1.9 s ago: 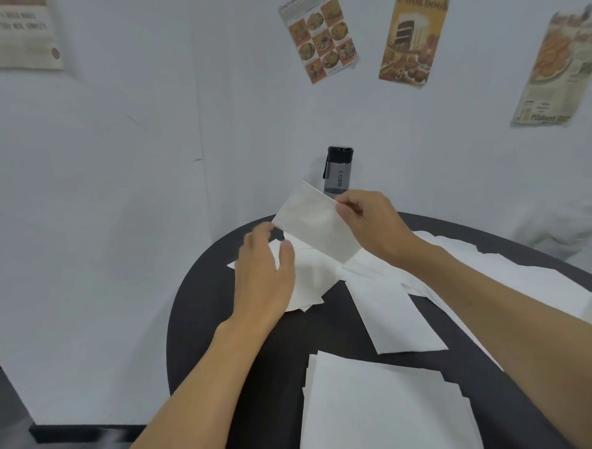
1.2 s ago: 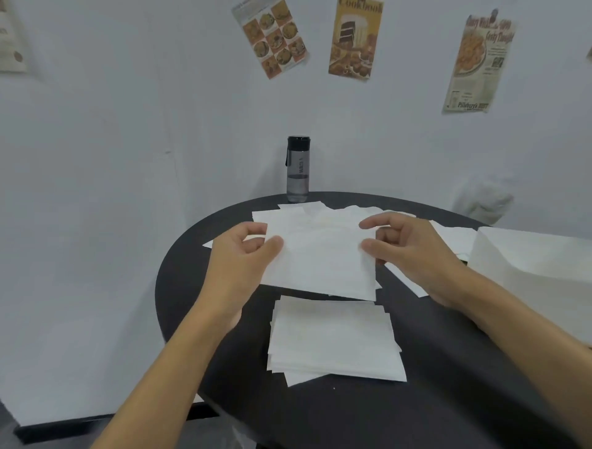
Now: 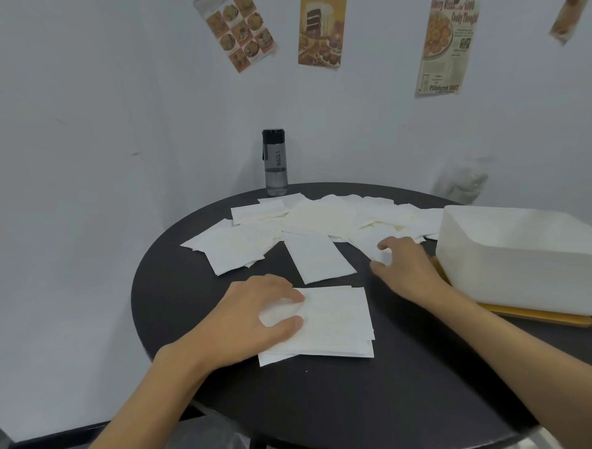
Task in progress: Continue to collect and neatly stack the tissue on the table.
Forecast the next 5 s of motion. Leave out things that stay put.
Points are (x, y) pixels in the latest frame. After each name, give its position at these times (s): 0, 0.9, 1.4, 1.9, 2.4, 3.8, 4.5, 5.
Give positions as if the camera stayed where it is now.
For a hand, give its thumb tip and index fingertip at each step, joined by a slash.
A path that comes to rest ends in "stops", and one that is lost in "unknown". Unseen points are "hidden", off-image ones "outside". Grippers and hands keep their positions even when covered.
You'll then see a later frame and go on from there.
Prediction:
white folded tissue: (375, 243) (359, 241) (332, 248) (322, 239) (314, 308) (303, 303) (314, 298) (314, 298)
white folded tissue: hidden hidden hidden hidden hidden hidden (359, 224) (348, 215)
left hand: (301, 319)/(307, 299) (302, 317)/(307, 299) (299, 234)/(295, 221) (279, 227)/(281, 230) (270, 279)/(274, 269) (293, 266)/(297, 264) (308, 286)/(315, 284) (305, 285)/(314, 283)
right hand: (372, 262)/(379, 246) (385, 246)/(381, 253) (364, 238)/(359, 241) (352, 234)/(355, 225) (339, 286)/(334, 265) (321, 294)/(316, 288) (367, 242)/(371, 253) (372, 202)/(365, 206)

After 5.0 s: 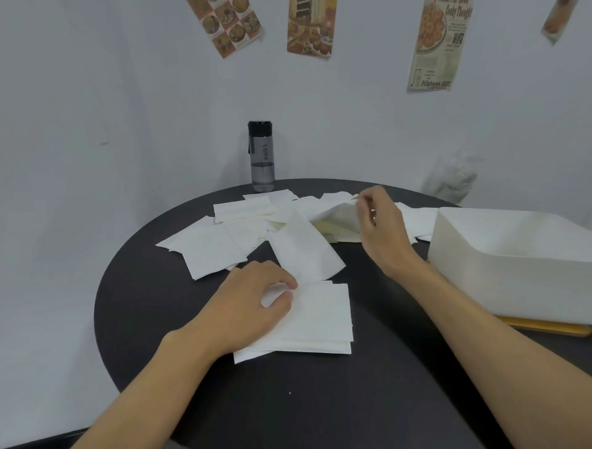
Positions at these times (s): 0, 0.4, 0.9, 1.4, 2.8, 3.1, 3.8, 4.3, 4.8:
white folded tissue: (338, 215) (349, 214) (297, 231) (301, 231) (293, 311) (293, 318) (300, 313) stops
white folded tissue: hidden hidden hidden hidden hidden (362, 237) (357, 248) (354, 247) (355, 227)
left hand: (290, 292)/(300, 289) (286, 277)/(291, 261) (257, 232)/(264, 228) (260, 239)/(261, 221) (266, 280)/(276, 256) (280, 305)/(280, 295) (312, 301)/(307, 287) stops
right hand: (363, 201)/(356, 205) (397, 167)/(390, 170) (346, 185)/(339, 192) (354, 180)/(349, 184) (325, 298)/(310, 274) (318, 301)/(308, 283) (355, 243)/(358, 230) (358, 228)/(355, 230) (376, 191)/(366, 191)

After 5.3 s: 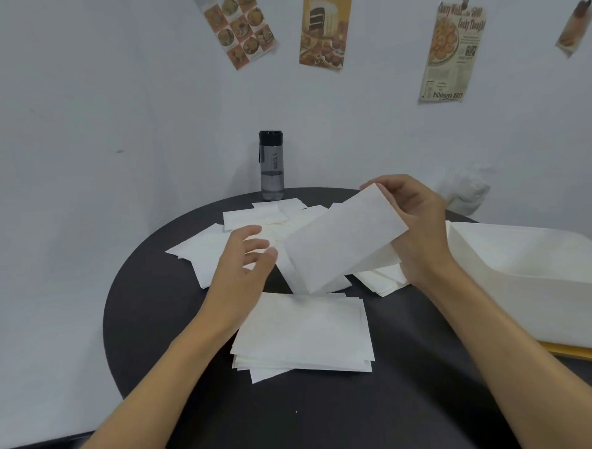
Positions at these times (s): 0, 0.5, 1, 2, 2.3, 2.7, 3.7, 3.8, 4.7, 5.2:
white folded tissue: (344, 239) (329, 277) (324, 262) (299, 259) (293, 267) (297, 322) hidden hidden hidden hidden
stack of white tissues: (302, 334) (302, 334) (302, 334) (302, 334) (302, 334) (302, 334) (300, 343) (295, 330) (296, 260) (296, 267)
left hand: (272, 249)/(268, 228) (260, 233)/(266, 225) (277, 251)/(251, 219) (274, 243)/(273, 243) (263, 237)/(267, 234) (271, 288)/(273, 267) (267, 307)/(253, 274) (253, 287)/(230, 257) (298, 238)/(257, 212) (306, 247)/(271, 224)
right hand: (373, 189)/(367, 189) (361, 234)/(348, 228) (341, 236)/(333, 229) (338, 217)/(331, 220) (327, 236)/(323, 223) (329, 302)/(321, 294) (310, 330)/(313, 315) (306, 317)/(309, 305) (301, 261)/(308, 224) (300, 253)/(313, 203)

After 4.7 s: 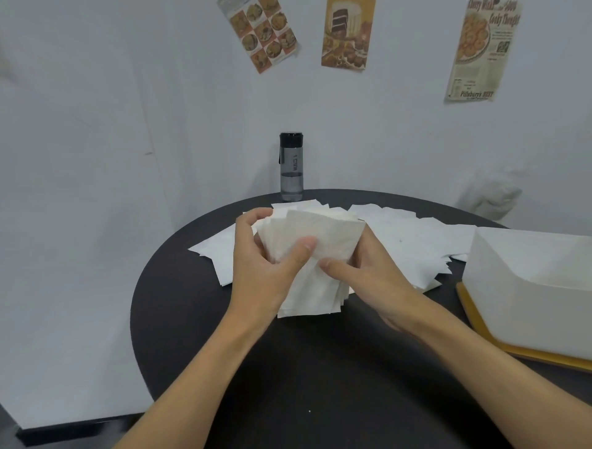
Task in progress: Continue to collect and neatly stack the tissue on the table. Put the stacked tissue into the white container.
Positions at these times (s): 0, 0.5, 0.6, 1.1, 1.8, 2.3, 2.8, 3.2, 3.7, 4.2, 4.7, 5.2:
stack of white tissues: (313, 260) (313, 267) (315, 264) (317, 267) (322, 253) (331, 301) (326, 300) (330, 293) (369, 274) (441, 255) outside (578, 265)
left hand: (315, 239)/(276, 212) (323, 248)/(289, 224) (327, 259)/(290, 227) (328, 262)/(293, 227) (304, 256)/(284, 216) (299, 291)/(293, 267) (297, 288)/(282, 260) (295, 260)/(294, 254) (351, 268)/(341, 239) (408, 218)/(415, 209) (532, 213)/(506, 181) (535, 250)/(539, 230)
right hand: (318, 262)/(326, 225) (317, 254)/(331, 205) (318, 258)/(330, 207) (326, 250)/(343, 196) (347, 244)/(342, 223) (355, 291)/(356, 263) (346, 299)/(367, 244) (359, 283)/(359, 257) (374, 280)/(375, 256) (476, 248)/(462, 256) outside outside

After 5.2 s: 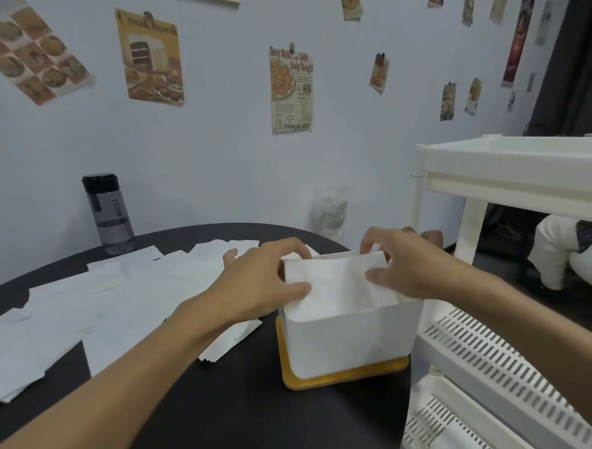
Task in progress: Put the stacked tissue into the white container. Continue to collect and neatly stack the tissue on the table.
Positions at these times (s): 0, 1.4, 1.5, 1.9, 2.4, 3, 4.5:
white folded tissue: (32, 347) (32, 347) (32, 347) (32, 347) (19, 359) (61, 354) outside
left hand: (309, 280)/(309, 260) (176, 308)/(187, 300) (124, 330)/(136, 317) outside outside outside outside
right hand: (362, 266)/(361, 251) (202, 303)/(216, 324) (140, 336)/(144, 352) (44, 382)/(36, 371) (50, 383)/(41, 381) (30, 361)/(99, 292) (125, 380)/(128, 382)

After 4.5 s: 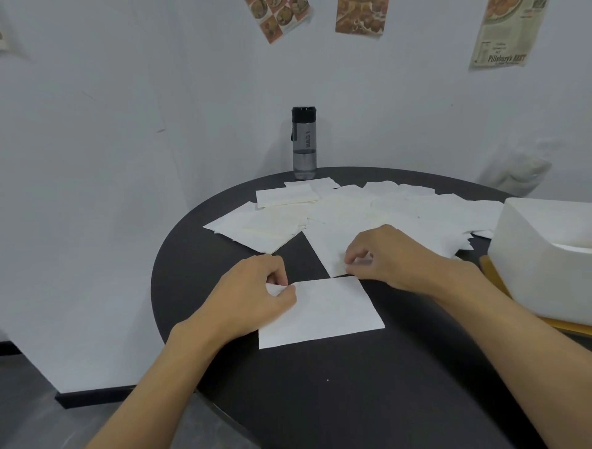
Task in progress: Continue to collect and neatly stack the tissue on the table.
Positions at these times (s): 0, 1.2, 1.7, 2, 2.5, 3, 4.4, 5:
white folded tissue: (273, 230) (283, 224) (285, 224) (284, 223) (334, 194) (337, 246) (335, 251) (318, 311)
left hand: (292, 287)/(281, 293) (276, 225)/(274, 229) (268, 228)/(267, 240) (266, 213)/(268, 221) (294, 176)/(302, 181) (314, 210)/(316, 219) (271, 201)/(282, 198) (282, 279)/(282, 246)
right hand: (348, 265)/(347, 268) (344, 251)/(347, 262) (344, 251)/(345, 263) (340, 244)/(339, 255) (343, 204)/(365, 171) (344, 221)/(338, 213) (352, 228)/(346, 232) (315, 291)/(307, 268)

